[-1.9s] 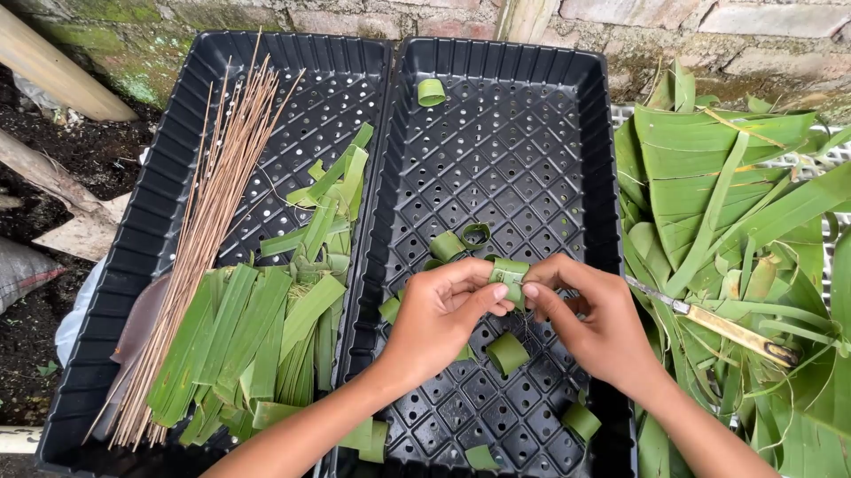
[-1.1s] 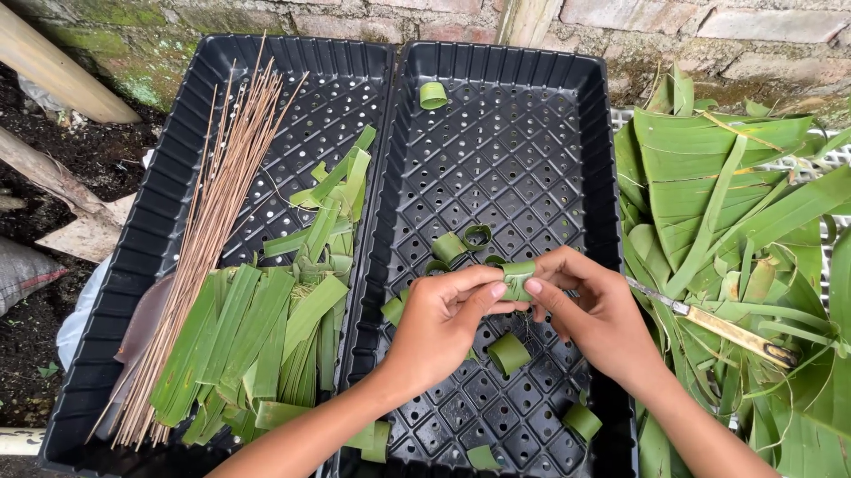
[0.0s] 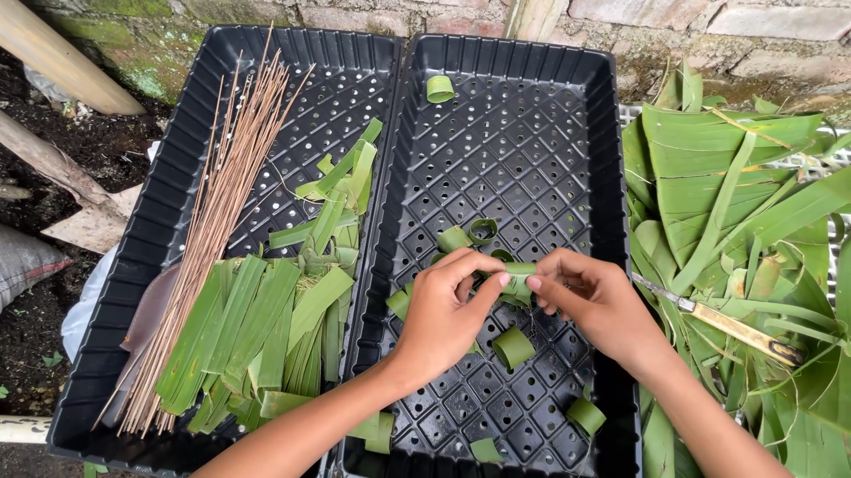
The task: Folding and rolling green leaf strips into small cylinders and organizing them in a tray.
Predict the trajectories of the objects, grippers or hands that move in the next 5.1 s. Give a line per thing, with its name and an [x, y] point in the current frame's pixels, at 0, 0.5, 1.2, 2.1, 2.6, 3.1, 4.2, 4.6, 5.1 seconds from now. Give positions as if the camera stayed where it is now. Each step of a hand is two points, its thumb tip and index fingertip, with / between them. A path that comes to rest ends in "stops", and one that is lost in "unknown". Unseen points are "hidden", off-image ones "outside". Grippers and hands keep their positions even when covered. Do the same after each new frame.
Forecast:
rolled green leaf ring: [520, 279] [494, 317] [494, 317] [494, 317] [494, 317] [494, 317] [494, 317] hidden hidden
thin brown stick: hidden hidden hidden hidden [177, 213] [259, 240] [592, 263] outside outside
left hand: [495, 276]/[505, 274] [485, 286]/[490, 293] [308, 309]/[314, 288] [187, 323]/[169, 298] [149, 317]/[151, 316] [202, 286]/[201, 293] [471, 307]/[514, 280] outside outside
right hand: [532, 282]/[526, 289] [541, 291]/[537, 300] [403, 296]/[402, 298] [261, 232]/[245, 213] [253, 176]/[248, 185] [332, 227]/[339, 227] [554, 277]/[567, 275] outside outside

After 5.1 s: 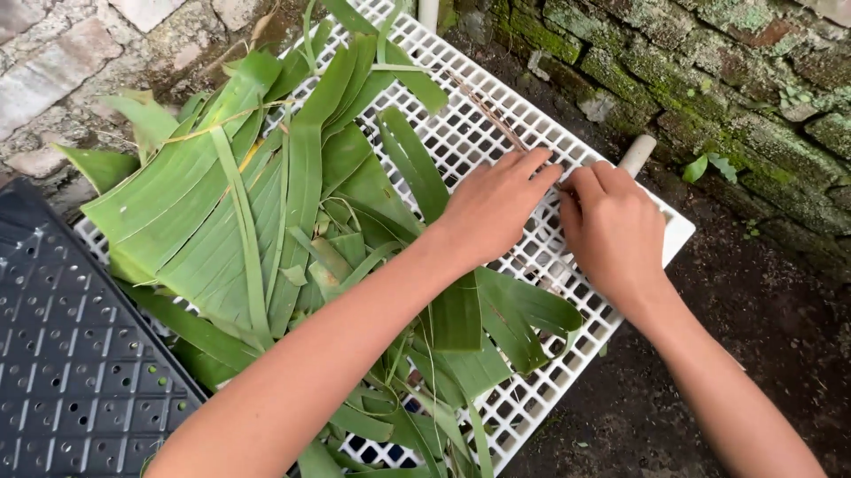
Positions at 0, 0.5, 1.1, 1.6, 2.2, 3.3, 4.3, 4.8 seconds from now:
thin brown stick: [558, 189] [549, 186] [548, 190] [539, 191] [539, 191] [539, 191] hidden hidden
long tan stick: hidden hidden hidden [569, 201] [570, 183] [279, 291] outside outside
left hand: [509, 199]/[555, 174] [514, 171]/[540, 169] [506, 175]/[543, 165] [520, 161]/[517, 178] [401, 137]/[433, 115] [96, 329]/[112, 335] outside outside
right hand: [571, 198]/[576, 196] [566, 202]/[569, 188] [568, 194]/[568, 197] [569, 180]/[566, 187] [546, 179]/[554, 185] [402, 286]/[390, 252] outside outside

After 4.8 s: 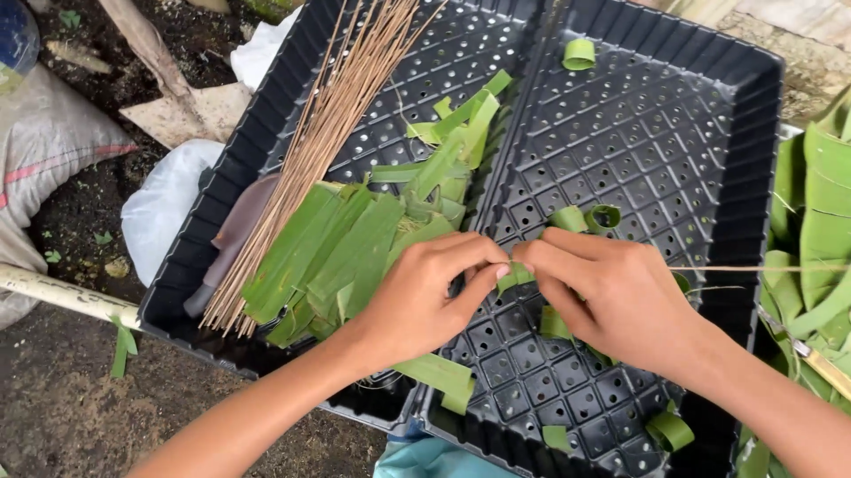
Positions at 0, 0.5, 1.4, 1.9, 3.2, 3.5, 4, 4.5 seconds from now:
light green leaf strip: [428, 370] [421, 339] [402, 296] [459, 286] [659, 265] [670, 254] [694, 231] [626, 209]
long tan stick: [685, 268] [575, 262] [541, 258] [609, 235] [847, 251] outside [847, 221] hidden
left hand: [502, 270]/[506, 279] [349, 340]/[385, 326] [377, 316]/[408, 292] [438, 291]/[463, 281] [664, 265]/[686, 245] [652, 248]/[670, 215] [690, 255]/[693, 237] [638, 220]/[637, 213]
right hand: [538, 266]/[517, 269] [433, 298]/[417, 297] [386, 301]/[399, 297] [468, 294]/[460, 249] [684, 299]/[695, 280] [696, 278]/[707, 271] [709, 252]/[719, 263] [722, 247]/[713, 242]

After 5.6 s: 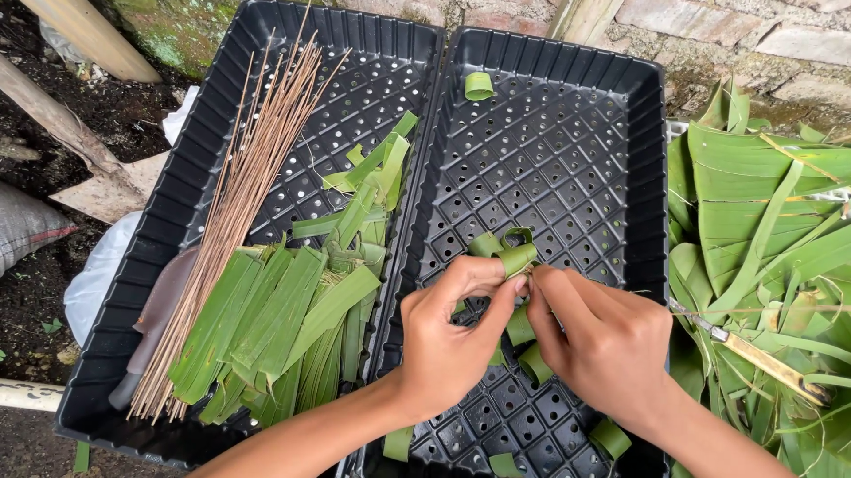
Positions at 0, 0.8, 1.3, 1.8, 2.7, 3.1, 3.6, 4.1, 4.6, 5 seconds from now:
light green leaf strip: [517, 259] [514, 255] [521, 255] [538, 276] [522, 263] [527, 277] [525, 267] [530, 285] [528, 285] [535, 282]
long tan stick: [672, 312] [651, 323] [658, 334] [660, 331] [669, 339] [655, 347] [673, 318] [684, 317] [673, 327] [670, 323]
left hand: [514, 286]/[508, 276] [511, 274]/[516, 251] [519, 276]/[521, 253] [530, 294]/[536, 281] [524, 288]/[524, 265] [517, 298]/[523, 304] [512, 281]/[523, 269] [517, 283]/[539, 290] [514, 298]/[538, 291] [537, 309]/[548, 310]
right hand: [537, 279]/[547, 306] [536, 280]/[534, 291] [546, 280]/[538, 285] [556, 280]/[551, 295] [549, 291]/[538, 290] [542, 294]/[554, 331] [552, 289]/[544, 298] [557, 301]/[553, 315] [550, 297]/[550, 313] [553, 289]/[563, 316]

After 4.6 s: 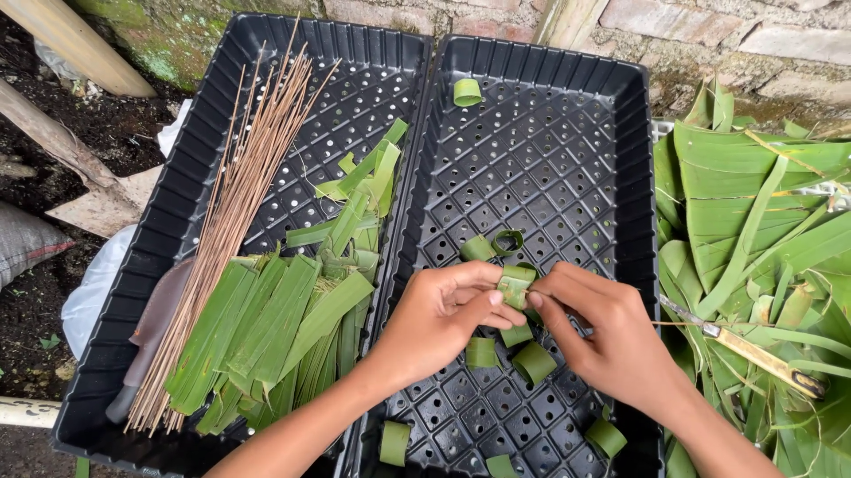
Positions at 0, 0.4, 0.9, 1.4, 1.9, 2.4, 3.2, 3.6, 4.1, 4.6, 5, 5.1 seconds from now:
light green leaf strip: [516, 285] [522, 282] [515, 294] [510, 292] [498, 285] [484, 285] [484, 285] [484, 285] [484, 285] hidden hidden hidden
green leaf strip: hidden hidden hidden hidden hidden [278, 310] [278, 310] [278, 310] [275, 308] [311, 316] [486, 288] [513, 283]
long tan stick: [657, 323] [653, 319] [668, 312] [662, 311] [648, 314] [638, 308] [500, 306] [497, 292] [471, 297] [454, 331] [635, 330] [659, 325]
left hand: [502, 299]/[525, 292] [524, 309]/[534, 310] [508, 303]/[516, 316] [496, 300]/[501, 307] [476, 282]/[477, 272] [437, 278]/[444, 273] [283, 339]/[256, 313] [268, 341]/[257, 322] [262, 343]/[252, 318] [320, 317]/[328, 322] [479, 311]/[480, 295] [503, 307]/[509, 293]
right hand: [536, 297]/[537, 313] [540, 289]/[550, 316] [541, 323]/[547, 309] [538, 293]/[544, 305] [523, 285]/[531, 304] [514, 300]/[512, 282] [299, 312]/[287, 272] [306, 292]/[295, 264] [303, 272]/[290, 263] [320, 274]/[327, 281] [503, 315]/[494, 289] [525, 315]/[517, 288]

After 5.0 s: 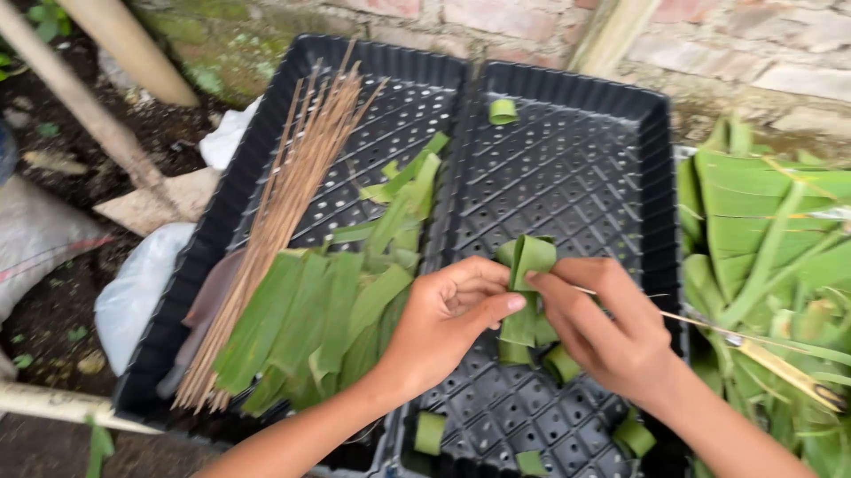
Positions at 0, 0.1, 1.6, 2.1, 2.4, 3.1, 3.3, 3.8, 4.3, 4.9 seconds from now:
green leaf strip: [529, 279] [553, 276] [533, 288] [550, 287] [570, 277] [555, 284] [544, 283] [547, 284] [548, 273] [550, 261]
long tan stick: [672, 315] [692, 314] [678, 304] [686, 306] [699, 313] [681, 308] [680, 308] [683, 306] [695, 310] [701, 316]
left hand: [521, 301]/[519, 289] [542, 299]/[546, 288] [527, 295]/[537, 273] [527, 286]/[540, 266] [546, 302]/[556, 283] [546, 302]/[550, 292] [536, 296]/[540, 284] [539, 296]/[547, 284] [543, 286]/[540, 279] [540, 269]/[545, 259]
right hand: [547, 302]/[538, 279] [565, 305]/[558, 280] [543, 322]/[547, 281] [556, 313]/[566, 309] [574, 299]/[584, 303] [559, 305]/[564, 307] [557, 302]/[552, 292] [558, 300]/[555, 295] [573, 290]/[566, 277] [571, 282]/[571, 292]

